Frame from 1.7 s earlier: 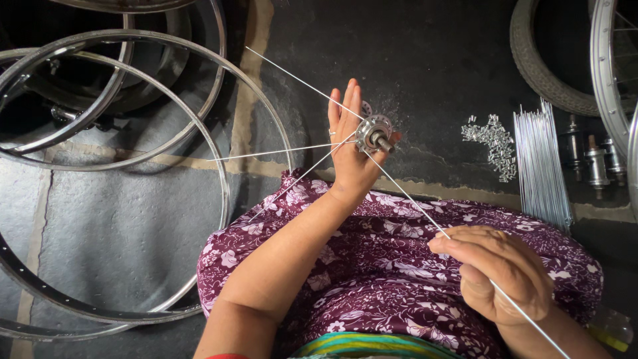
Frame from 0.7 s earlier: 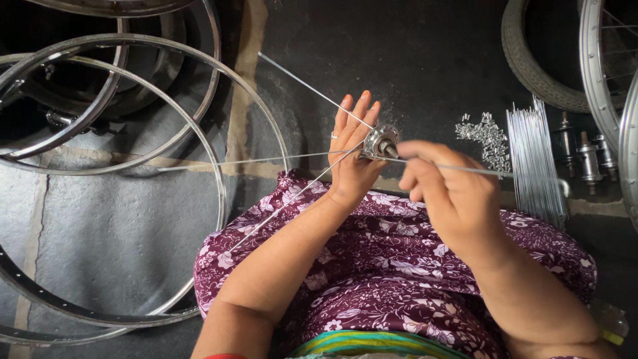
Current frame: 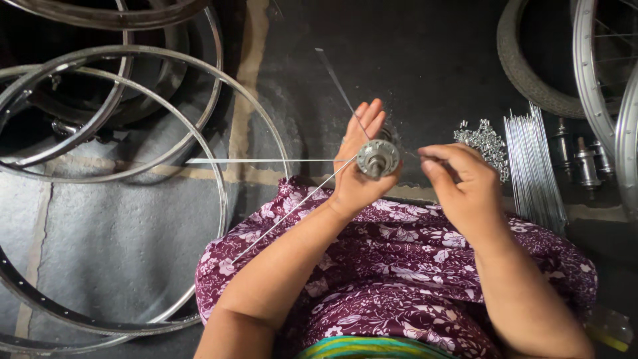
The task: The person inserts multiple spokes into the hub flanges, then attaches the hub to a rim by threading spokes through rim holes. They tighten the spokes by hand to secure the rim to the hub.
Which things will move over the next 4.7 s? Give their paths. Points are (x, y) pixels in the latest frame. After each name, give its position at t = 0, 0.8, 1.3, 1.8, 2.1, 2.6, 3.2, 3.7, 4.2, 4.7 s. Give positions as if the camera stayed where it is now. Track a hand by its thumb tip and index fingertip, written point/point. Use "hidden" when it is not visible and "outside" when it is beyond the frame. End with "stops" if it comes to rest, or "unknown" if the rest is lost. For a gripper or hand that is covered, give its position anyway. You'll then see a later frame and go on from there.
steel bicycle hub with spokes: (378, 159) (395, 185) (423, 207) (452, 211) (472, 183) (527, 175) (537, 189) (526, 181) (525, 182) (532, 180)
silver bicycle rim: (132, 189) (132, 189) (132, 189) (132, 189) (132, 189) (132, 189) (132, 189) (132, 189) (133, 202) (112, 175)
left hand: (397, 165)/(382, 114) (407, 193)/(409, 143) (430, 199)/(442, 160) (421, 193)/(459, 174) (421, 204)/(438, 169) (337, 281)/(350, 268) (205, 293)/(185, 279) (173, 304)/(169, 299) (128, 330)/(148, 337) (79, 314)/(98, 315)
right hand: (426, 165)/(426, 150) (426, 166)/(428, 166) (430, 165)/(431, 153) (461, 145)/(452, 136) (497, 158)/(494, 155) (570, 145)/(573, 153) (575, 146)/(576, 152) (562, 141)/(563, 153) (560, 144)/(557, 156) (564, 146)/(560, 149)

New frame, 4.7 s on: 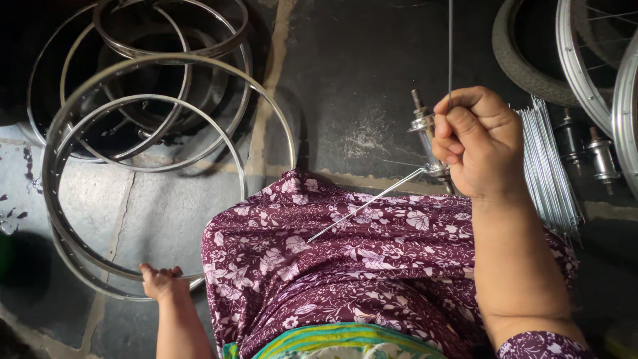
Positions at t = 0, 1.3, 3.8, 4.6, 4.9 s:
steel bicycle hub with spokes: (429, 140) (443, 136) (459, 171) (449, 62) (400, 126)
silver bicycle rim: (169, 168) (157, 135) hidden (340, 83) (353, 77)
left hand: (133, 261)/(146, 265) (117, 236)/(127, 246) unknown
right hand: (451, 109)/(444, 110) (479, 99)/(472, 107) (531, 77)/(519, 69) outside (454, 69)/(441, 66)

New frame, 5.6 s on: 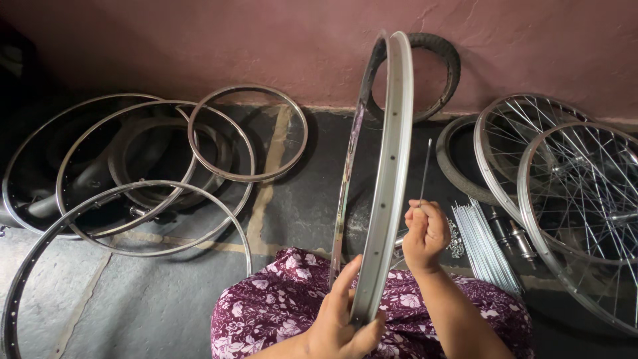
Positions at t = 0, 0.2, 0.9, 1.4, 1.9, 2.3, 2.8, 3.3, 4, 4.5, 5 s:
steel bicycle hub with spokes: (401, 240) (399, 244) (405, 244) (408, 245) (407, 244) (405, 241) hidden hidden (368, 223) (359, 226) (389, 217)
silver bicycle rim: (373, 179) (373, 183) (393, 187) (380, 180) (374, 185) (372, 187) (375, 188) (373, 188) (374, 188) (376, 190) (367, 207)
left hand: (377, 323)/(354, 260) (369, 337)/(349, 284) (398, 269)/(378, 188) (376, 320)/(370, 246) (363, 335)/(350, 275) (361, 338)/(348, 287) (360, 340)/(347, 292) (358, 340)/(345, 294) (363, 340)/(339, 290) (423, 168)/(416, 149) (406, 156)/(395, 159)
right hand: (419, 208)/(413, 203) (420, 206)/(415, 201) (429, 210)/(425, 203) (430, 213)/(426, 207) (431, 212)/(427, 205) (426, 208)/(420, 200) (417, 197)/(413, 189) (411, 200)/(405, 195) (393, 195)/(393, 184) (400, 191)/(400, 177) (440, 184)/(438, 175)

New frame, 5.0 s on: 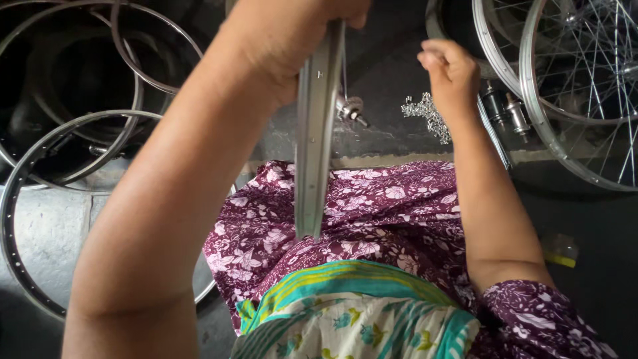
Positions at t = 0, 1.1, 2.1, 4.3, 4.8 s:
steel bicycle hub with spokes: (349, 109) (359, 71) hidden hidden hidden
silver bicycle rim: (319, 100) (337, 55) (335, 57) (331, 67) (337, 67)
left hand: (361, 14)/(348, 21) outside (392, 13)/outside (386, 26)/outside (390, 31)/outside
right hand: (424, 58)/(421, 46) (430, 118)/(436, 112) outside outside outside

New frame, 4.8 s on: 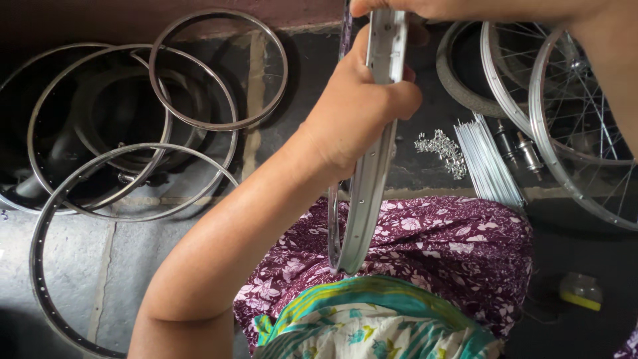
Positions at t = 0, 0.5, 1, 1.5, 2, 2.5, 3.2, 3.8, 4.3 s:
steel bicycle hub with spokes: hidden (383, 159) (386, 145) (391, 144) (383, 151) (372, 156) (360, 143) (359, 94) (368, 97)
silver bicycle rim: (367, 125) (363, 124) (356, 127) (363, 130) (357, 125) (352, 128) (342, 119) (341, 95) (368, 78)
left hand: (416, 99)/(420, 40) (398, 101)/(399, 43) (390, 96)/(389, 47) (396, 93)/(396, 36) (384, 80)/(387, 24) (367, 76)/(367, 25) (347, 48)/(349, 15) (355, 132)/(293, 51) (375, 213)/(369, 171)

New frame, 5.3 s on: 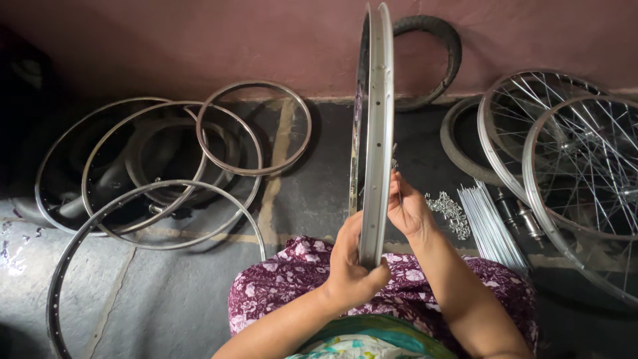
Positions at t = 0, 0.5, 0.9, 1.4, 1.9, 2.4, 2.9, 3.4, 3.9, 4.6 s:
steel bicycle hub with spokes: (393, 163) (385, 170) (379, 176) (365, 176) (368, 166) (352, 177) (345, 192) (343, 192) (344, 189) (344, 187)
silver bicycle rim: (373, 136) (369, 142) (362, 142) (351, 161) (348, 154) (356, 154) (356, 157) (357, 159) (362, 162) (365, 161)
left hand: (381, 261)/(371, 211) (378, 263)/(367, 213) (373, 260)/(370, 212) (368, 257)/(360, 215) (365, 250)/(362, 209) (379, 250)/(370, 207) (380, 254)/(367, 217) (380, 259)/(372, 223) (383, 261)/(376, 220) (386, 263)/(375, 217)
right hand: (400, 172)/(394, 171) (392, 177)/(384, 176) (382, 185)/(377, 188) (468, 203)/(469, 200) (451, 216)/(453, 214) (420, 197)/(422, 195) (359, 238)/(359, 228) (369, 245)/(363, 234) (375, 251)/(366, 236) (379, 248)/(371, 233)

